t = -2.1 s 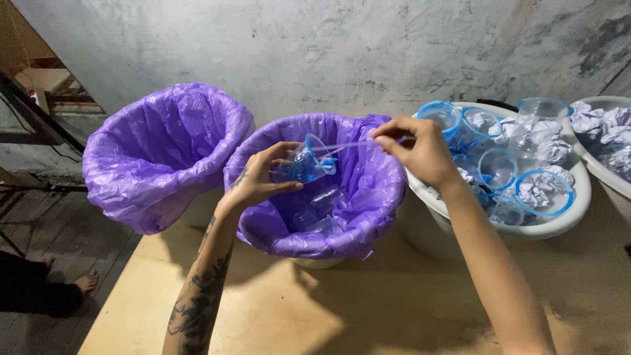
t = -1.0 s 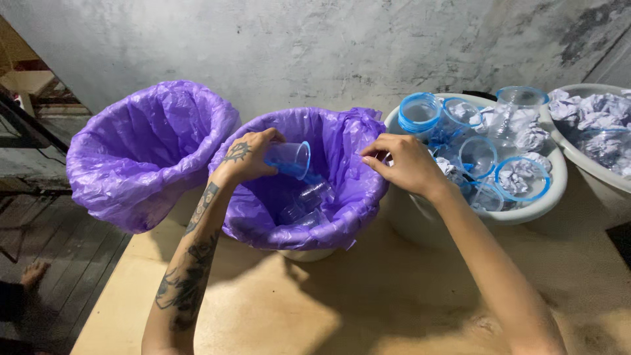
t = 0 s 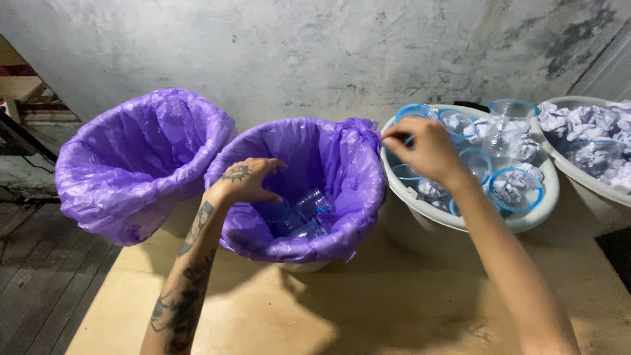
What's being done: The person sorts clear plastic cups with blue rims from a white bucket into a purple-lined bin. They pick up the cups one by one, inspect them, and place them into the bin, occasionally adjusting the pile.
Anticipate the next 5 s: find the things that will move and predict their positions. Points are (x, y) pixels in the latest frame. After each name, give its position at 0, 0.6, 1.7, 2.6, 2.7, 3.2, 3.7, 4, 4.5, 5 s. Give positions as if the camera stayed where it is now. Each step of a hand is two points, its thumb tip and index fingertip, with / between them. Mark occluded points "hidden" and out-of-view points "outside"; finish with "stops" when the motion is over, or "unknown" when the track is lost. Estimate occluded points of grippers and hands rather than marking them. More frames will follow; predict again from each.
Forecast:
stack of clear blue-rimmed cups: (412, 116) (412, 116) (418, 112) (310, 157) (308, 159) (300, 163) (284, 160) (291, 168) (297, 175) (284, 166)
clear plastic cup with blue rim: hidden hidden hidden hidden hidden (331, 151) (335, 173) (298, 211) stops
clear plastic cup with blue rim: hidden hidden hidden hidden hidden hidden hidden hidden (310, 167) (328, 150)
left hand: (277, 203)/(283, 164) (281, 216)/(282, 195) (323, 189)/(328, 171) (331, 177)/(304, 122) (331, 175)/(305, 129) (321, 177)/(298, 133) (310, 174)/(278, 130) (314, 188)/(291, 138) (317, 192)/(300, 145) (308, 181)/(282, 135)
right hand: (385, 141)/(385, 135) (339, 195)/(319, 190) (421, 136)/(422, 124) (322, 189)/(327, 171) (321, 191)/(325, 171) (340, 173)/(331, 162) (335, 180)/(337, 169) (328, 178)/(327, 164) (318, 184)/(314, 173) (350, 155)/(346, 145)

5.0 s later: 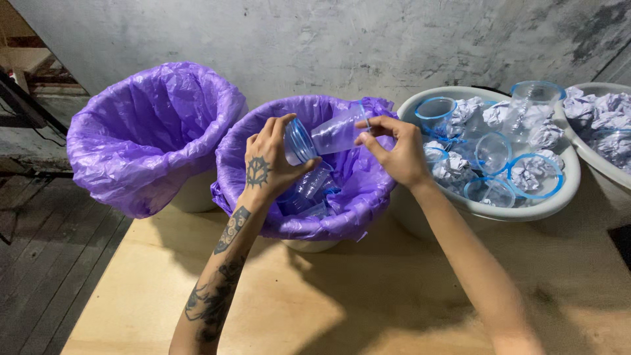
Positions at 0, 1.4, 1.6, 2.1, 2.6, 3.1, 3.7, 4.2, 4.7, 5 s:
stack of clear blue-rimmed cups: (297, 143) (303, 150) (302, 152) (299, 149) (298, 146) (304, 153) (293, 146) (294, 145) (309, 158) (300, 152)
clear plastic cup with blue rim: (340, 130) (315, 194) (315, 194) (315, 194) hidden hidden hidden hidden hidden hidden
clear plastic cup with blue rim: hidden hidden (316, 147) (343, 138) (316, 196) stops
clear plastic cup with blue rim: hidden hidden hidden hidden hidden (313, 152) (324, 126) (328, 165) hidden hidden
clear plastic cup with blue rim: hidden hidden hidden hidden hidden hidden hidden hidden (319, 156) (329, 134)
left hand: (318, 162)/(293, 114) (325, 173)/(306, 123) (325, 176)/(305, 124) (325, 172)/(301, 117) (325, 165)/(294, 117) (329, 177)/(308, 126) (316, 164)/(287, 113) (316, 164)/(289, 114) (325, 185)/(312, 123) (314, 173)/(297, 116)
right hand: (362, 137)/(358, 126) (316, 168)/(311, 155) (327, 161)/(318, 150) (359, 135)/(353, 126) (335, 165)/(332, 153) (319, 169)/(312, 152) (351, 131)/(346, 122) (325, 141)/(325, 123) (317, 174)/(315, 130) (338, 156)/(346, 110)

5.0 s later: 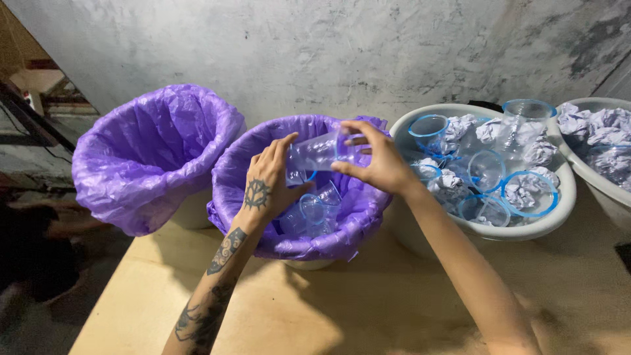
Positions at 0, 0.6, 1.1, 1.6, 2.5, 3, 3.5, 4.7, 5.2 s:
clear plastic cup with blue rim: (323, 152) (320, 190) stops
clear plastic cup with blue rim: (429, 134) (429, 134) (429, 134) (429, 134) (429, 134) (437, 134) (364, 130) (308, 162) (308, 161)
crumpled blue plastic wrapper: (435, 152) (435, 152) (435, 152) (435, 152) (435, 152) (434, 150) (352, 148) (296, 167) (296, 163)
left hand: (312, 188)/(294, 133) (315, 185)/(291, 133) (316, 186)/(293, 158) (313, 187)/(286, 167) (291, 190)/(284, 159) (298, 227)/(287, 209) (312, 180)/(296, 150) (294, 177)/(290, 145) (289, 171)/(285, 137)
right hand: (334, 172)/(342, 127) (322, 173)/(344, 122) (357, 192)/(358, 160) (462, 143)/(462, 123) (437, 140)/(433, 121) (445, 139)/(447, 135) (382, 130)/(386, 128) (341, 149)/(330, 150) (334, 156)/(325, 160)

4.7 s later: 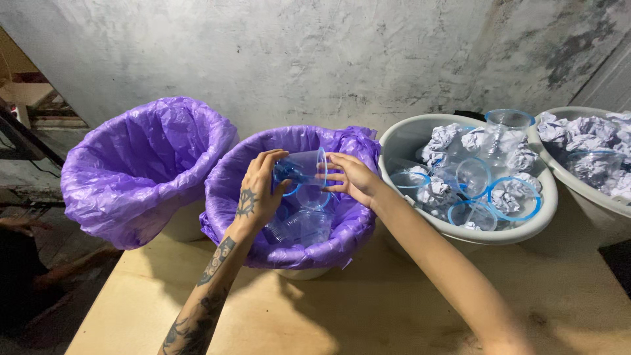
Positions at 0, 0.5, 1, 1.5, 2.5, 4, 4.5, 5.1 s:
clear plastic cup with blue rim: (302, 168) (301, 166) (300, 166) (301, 166) (284, 159) (268, 163) (284, 230) (284, 230)
crumpled blue plastic wrapper: (290, 173) (291, 169) (294, 172) (300, 171) (315, 167) (319, 221) stops
left hand: (289, 183)/(284, 152) (283, 177)/(279, 144) (284, 172)/(272, 137) (284, 166)/(277, 133) (266, 155)/(257, 131) (281, 163)/(249, 137) (287, 169)/(267, 141) (290, 178)/(286, 162)
right hand: (334, 155)/(323, 157) (327, 162)/(319, 167) (327, 162)/(319, 166) (322, 169)/(312, 167) (320, 173)/(319, 174) (413, 137)/(410, 134) (528, 116)/(535, 102) (519, 123)/(524, 120)

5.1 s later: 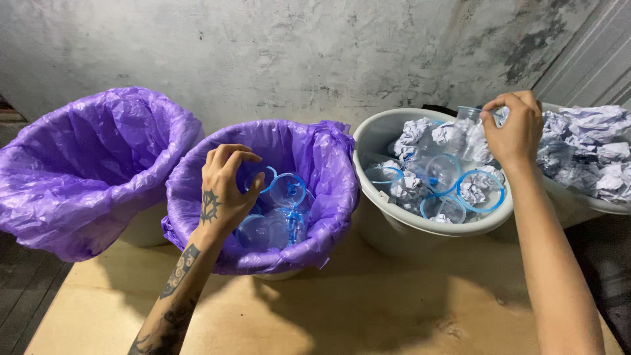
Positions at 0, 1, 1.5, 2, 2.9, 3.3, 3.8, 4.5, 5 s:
clear plastic cup with blue rim: (476, 130) (279, 160) (270, 180) (277, 197) (258, 169) (259, 196) stops
clear plastic cup with blue rim: (443, 175) (443, 175) (443, 175) (443, 175) (443, 175) (443, 175) (421, 136) (277, 163) (274, 159)
blue plastic strip: hidden hidden hidden hidden hidden hidden (409, 143) (270, 179) (268, 171)
left hand: (261, 177)/(256, 160) (282, 183)/(257, 147) (285, 198)/(264, 156) (282, 216)/(267, 184) (267, 185)/(242, 150) (273, 199)/(242, 154) (271, 196)/(246, 155) (272, 191)/(258, 154) (269, 181)/(248, 147)
right hand: (484, 116)/(489, 113) (313, 161)/(318, 160) (303, 181)/(306, 181) (299, 195)/(306, 194) (413, 154)/(417, 142) (433, 203)/(440, 146) (425, 165)/(441, 114) (303, 165)/(304, 131) (317, 156)/(303, 149)

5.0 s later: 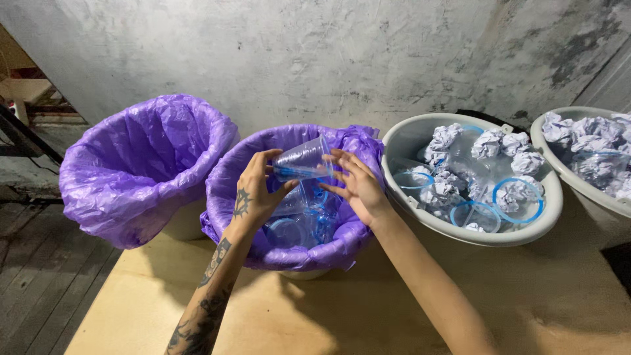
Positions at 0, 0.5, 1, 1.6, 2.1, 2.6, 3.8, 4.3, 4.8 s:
clear plastic cup with blue rim: (304, 162) (305, 161) (302, 162) (294, 155) (291, 155) (288, 155) (279, 173) stops
blue plastic strip: (297, 174) (293, 169) (298, 170) (302, 170) (307, 179) (320, 194) hidden hidden hidden
clear plastic cup with blue rim: (412, 178) (412, 178) (412, 178) (412, 178) (412, 178) (412, 178) (412, 178) (410, 179) (429, 158)
left hand: (298, 183)/(279, 151) (296, 178)/(276, 140) (290, 174)/(272, 137) (280, 164)/(263, 132) (274, 164)/(261, 128) (275, 163)/(260, 132) (295, 205)/(277, 160) (296, 204)/(286, 167) (297, 206)/(290, 171)
right hand: (345, 161)/(332, 153) (342, 159)/(323, 159) (339, 162)/(322, 164) (328, 170)/(317, 166) (329, 172)/(322, 161) (332, 168)/(323, 159) (497, 155)/(495, 150) (428, 204)/(424, 189) (449, 162)/(453, 156)

